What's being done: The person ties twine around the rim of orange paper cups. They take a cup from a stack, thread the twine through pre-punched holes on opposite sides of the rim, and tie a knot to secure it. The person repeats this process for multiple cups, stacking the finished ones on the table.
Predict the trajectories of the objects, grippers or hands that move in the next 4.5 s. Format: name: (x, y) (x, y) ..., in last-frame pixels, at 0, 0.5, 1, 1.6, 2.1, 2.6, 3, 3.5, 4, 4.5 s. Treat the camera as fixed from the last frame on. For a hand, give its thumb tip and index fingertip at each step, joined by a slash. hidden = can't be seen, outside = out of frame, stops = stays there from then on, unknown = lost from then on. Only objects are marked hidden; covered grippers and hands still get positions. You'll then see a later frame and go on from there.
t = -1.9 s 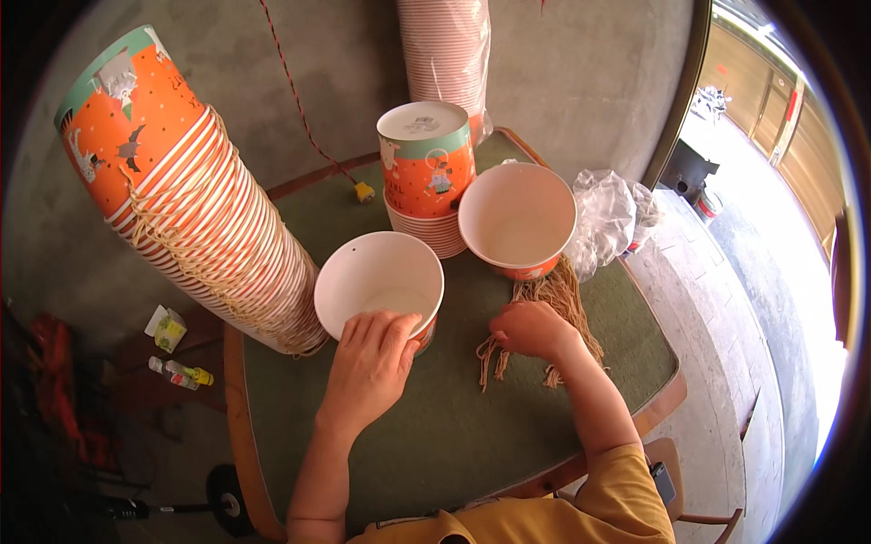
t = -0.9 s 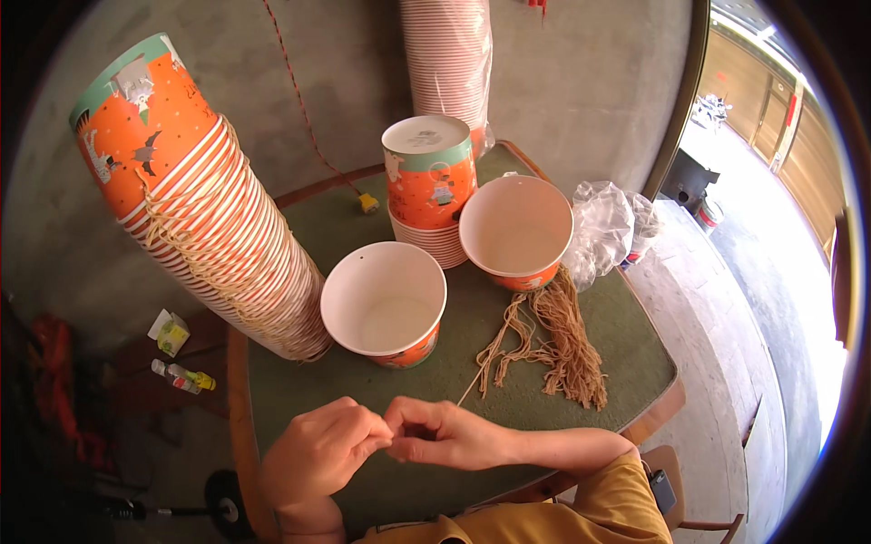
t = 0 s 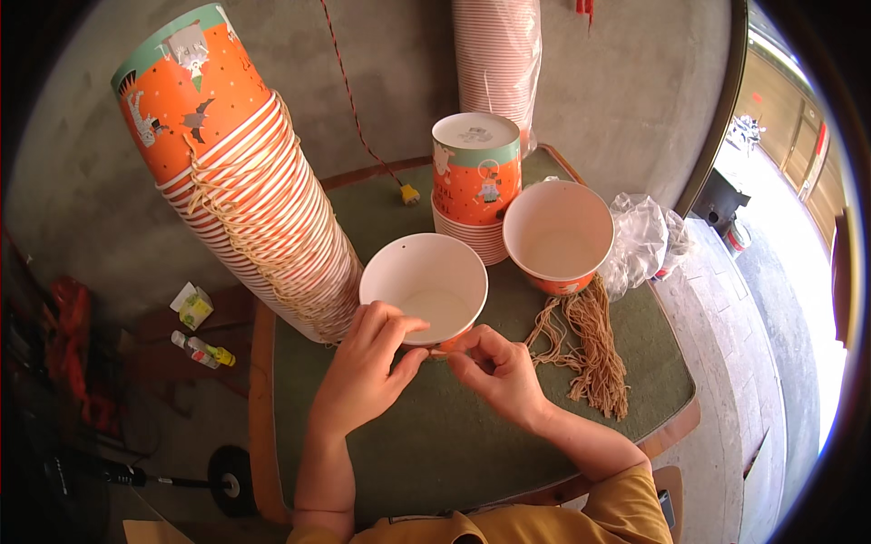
orange paper cup with punched holes: (425, 294) (412, 300) (415, 301) (410, 304) (417, 294) (416, 317) (419, 316) stops
single strand of tan twine: (444, 354) (464, 341) (462, 342) (464, 337) (468, 338) (466, 349) (467, 348) (483, 354) (475, 362) (468, 357)
left hand: (422, 350)/(426, 327) (443, 346)/(451, 321) (448, 349)/(454, 322) (452, 335)/(448, 335) (459, 337)/(456, 337) (457, 345)/(458, 346) (463, 353)/(464, 343) (466, 351)/(466, 346) (471, 365)/(470, 358) (469, 356)/(471, 355)
right hand: (455, 358)/(458, 354) (468, 342)/(477, 337) (471, 342)/(471, 336) (465, 341)/(472, 335) (476, 334)/(480, 351) (471, 345)/(475, 368) (472, 345)/(477, 368) (470, 355)/(475, 356) (473, 339)/(472, 351) (480, 366)/(483, 355)

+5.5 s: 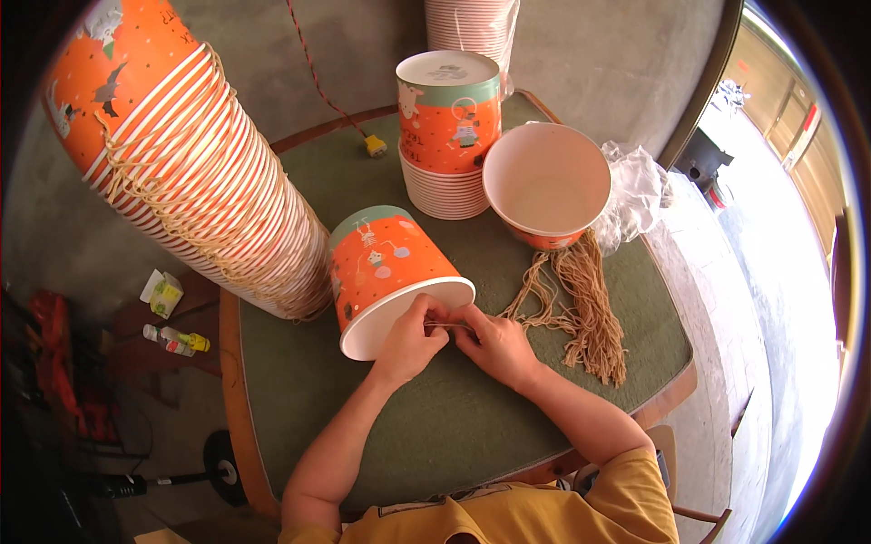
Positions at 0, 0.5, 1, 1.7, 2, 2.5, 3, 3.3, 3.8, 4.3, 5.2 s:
orange paper cup with punched holes: (395, 279) (396, 278) (397, 273) (395, 271) (394, 272) (396, 271) (397, 272) (397, 270) (408, 267) (414, 265) (396, 266)
single strand of tan twine: (448, 325) (443, 324) (444, 323) (440, 316) (438, 317) (439, 319) (443, 323) (442, 322) (446, 315) (446, 329) (479, 332)
left hand: (442, 328)/(442, 315) (441, 329)/(441, 314) (435, 324)/(442, 307) (435, 315)/(433, 304) (439, 318)/(433, 308) (428, 314)/(419, 308) (427, 307)/(423, 309) (434, 303)/(432, 307) (443, 310)/(435, 307) (442, 335)/(443, 323) (441, 321)/(435, 321)
right hand: (458, 332)/(457, 317) (453, 328)/(457, 317) (456, 322)/(455, 310) (450, 315)/(445, 307) (451, 317)/(454, 310) (458, 327)/(464, 321) (458, 339)/(464, 329) (458, 340)/(463, 334) (456, 340)/(459, 331) (455, 332)/(456, 335) (520, 349)/(515, 325)

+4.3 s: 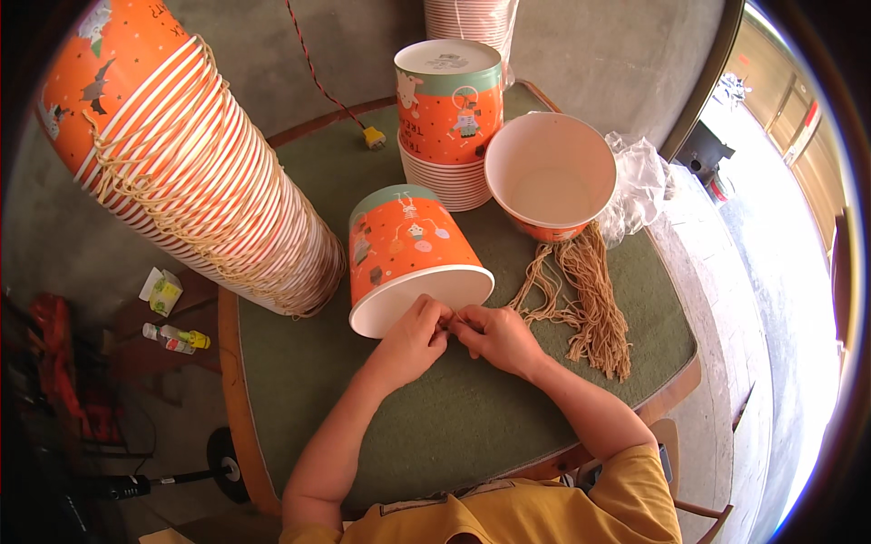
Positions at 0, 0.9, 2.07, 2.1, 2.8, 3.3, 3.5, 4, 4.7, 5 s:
orange paper cup with punched holes: (414, 258) (396, 260) (403, 258) (403, 258) (410, 256) (397, 262) (396, 261) (408, 254) stops
single strand of tan twine: (448, 324) (482, 327) (530, 344) (530, 344) (534, 347) (533, 348) (533, 347) (537, 346) stops
left hand: (443, 330)/(444, 318) (443, 316)/(436, 316) (439, 302)/(437, 300) (439, 302)/(436, 299) (437, 321)/(437, 306) (432, 315)/(427, 310) (430, 312)/(425, 309) (431, 311)/(428, 305) (428, 317)/(427, 311) (432, 319)/(428, 315)
right hand: (456, 327)/(457, 330) (523, 344)/(518, 320) (448, 320)/(457, 309) (448, 319)/(456, 308) (444, 318)/(453, 314) (445, 318)/(449, 309) (446, 313)/(448, 307) (445, 310)/(444, 314) stops

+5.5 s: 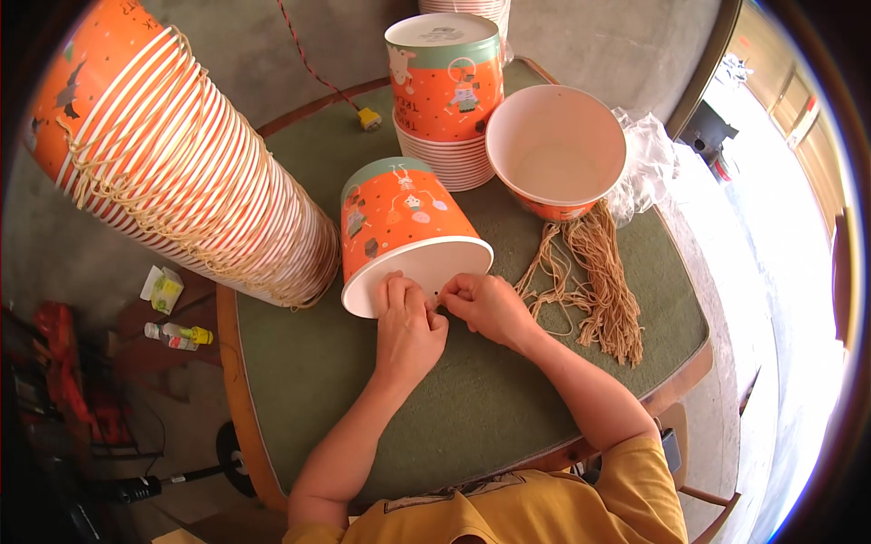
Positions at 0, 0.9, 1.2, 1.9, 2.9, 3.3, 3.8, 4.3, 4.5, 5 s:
single strand of tan twine: (548, 329) (548, 331) (547, 331) (546, 334) (538, 329) (512, 301) (447, 285) (432, 305) (431, 299) (437, 299)
left hand: (427, 314)/(422, 302) (436, 311)/(431, 297) (430, 310)/(426, 297) (426, 306)/(419, 293) (414, 302)/(413, 289) (418, 315)/(414, 297) (420, 302)/(406, 278) (429, 311)/(417, 292) (430, 310)/(421, 295) (427, 298)/(417, 296)
right hand: (446, 300)/(449, 302) (448, 300)/(449, 302) (449, 299)/(449, 303) (456, 317)/(457, 311) (446, 315)/(449, 311) (445, 320)/(440, 327) (457, 290)/(453, 280) (450, 307)/(447, 295) (451, 305)/(453, 295) (451, 302)/(452, 288)

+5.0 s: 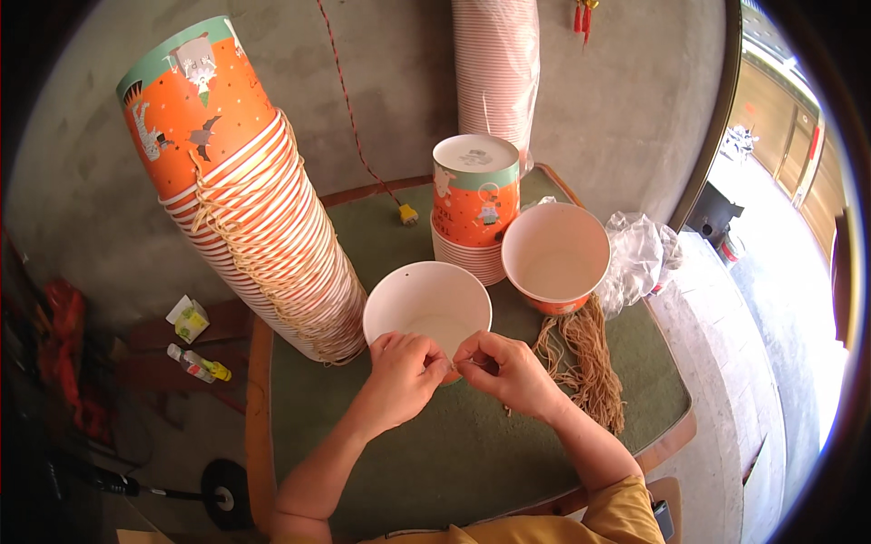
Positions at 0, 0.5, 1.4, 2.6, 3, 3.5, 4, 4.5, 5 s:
orange paper cup with punched holes: (427, 321) (423, 319) (423, 317) (426, 308) (424, 309) (407, 322) stops
single strand of tan twine: (452, 367) (452, 367) (480, 343) (496, 338) (485, 335) (471, 322) (471, 340) (473, 330) (463, 314)
left hand: (444, 366)/(437, 364) (447, 369)/(443, 376) (440, 368)/(445, 359) (470, 371)/(481, 351) (429, 360)/(437, 347) (338, 327)/(354, 335) (481, 387)/(477, 361) (451, 385)/(448, 385) (444, 378)/(438, 371)
right hand: (463, 370)/(465, 360) (463, 366)/(463, 355) (484, 345)/(489, 340) (521, 323)/(514, 324) (522, 323)/(515, 324) (515, 316)/(505, 320) (491, 334)/(482, 339) (495, 328)/(487, 332) (455, 383)/(450, 365)

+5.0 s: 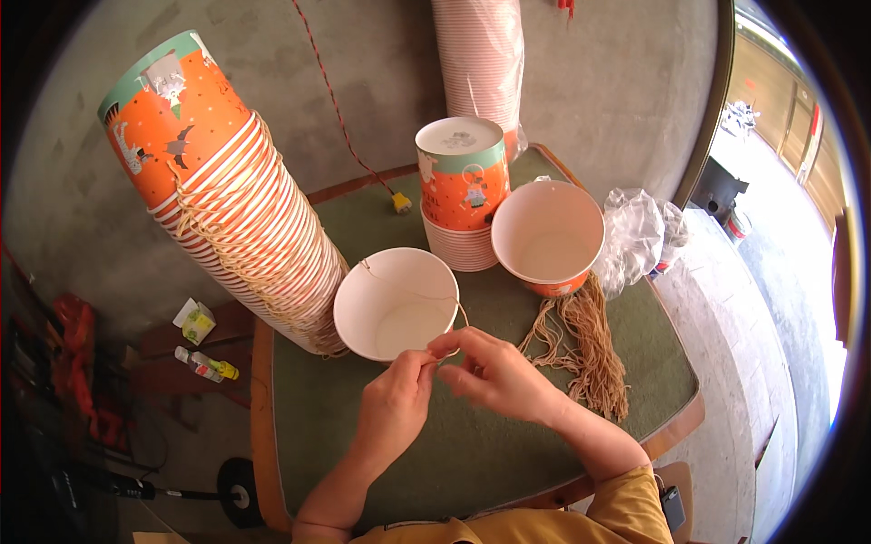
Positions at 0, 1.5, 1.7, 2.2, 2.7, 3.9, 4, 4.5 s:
orange paper cup with punched holes: (399, 309) (398, 309) (398, 308) (399, 310) (381, 324) (395, 343) stops
single strand of tan twine: (452, 301) (432, 306) (432, 306) (433, 307) (413, 314) (419, 384) stops
right hand: (445, 371)/(440, 353) (448, 355)/(457, 356) (449, 351)/(457, 354) (444, 352)/(452, 356) (442, 362)/(448, 364) (450, 367)/(461, 382) (451, 367)/(461, 383) (456, 369)/(464, 388)

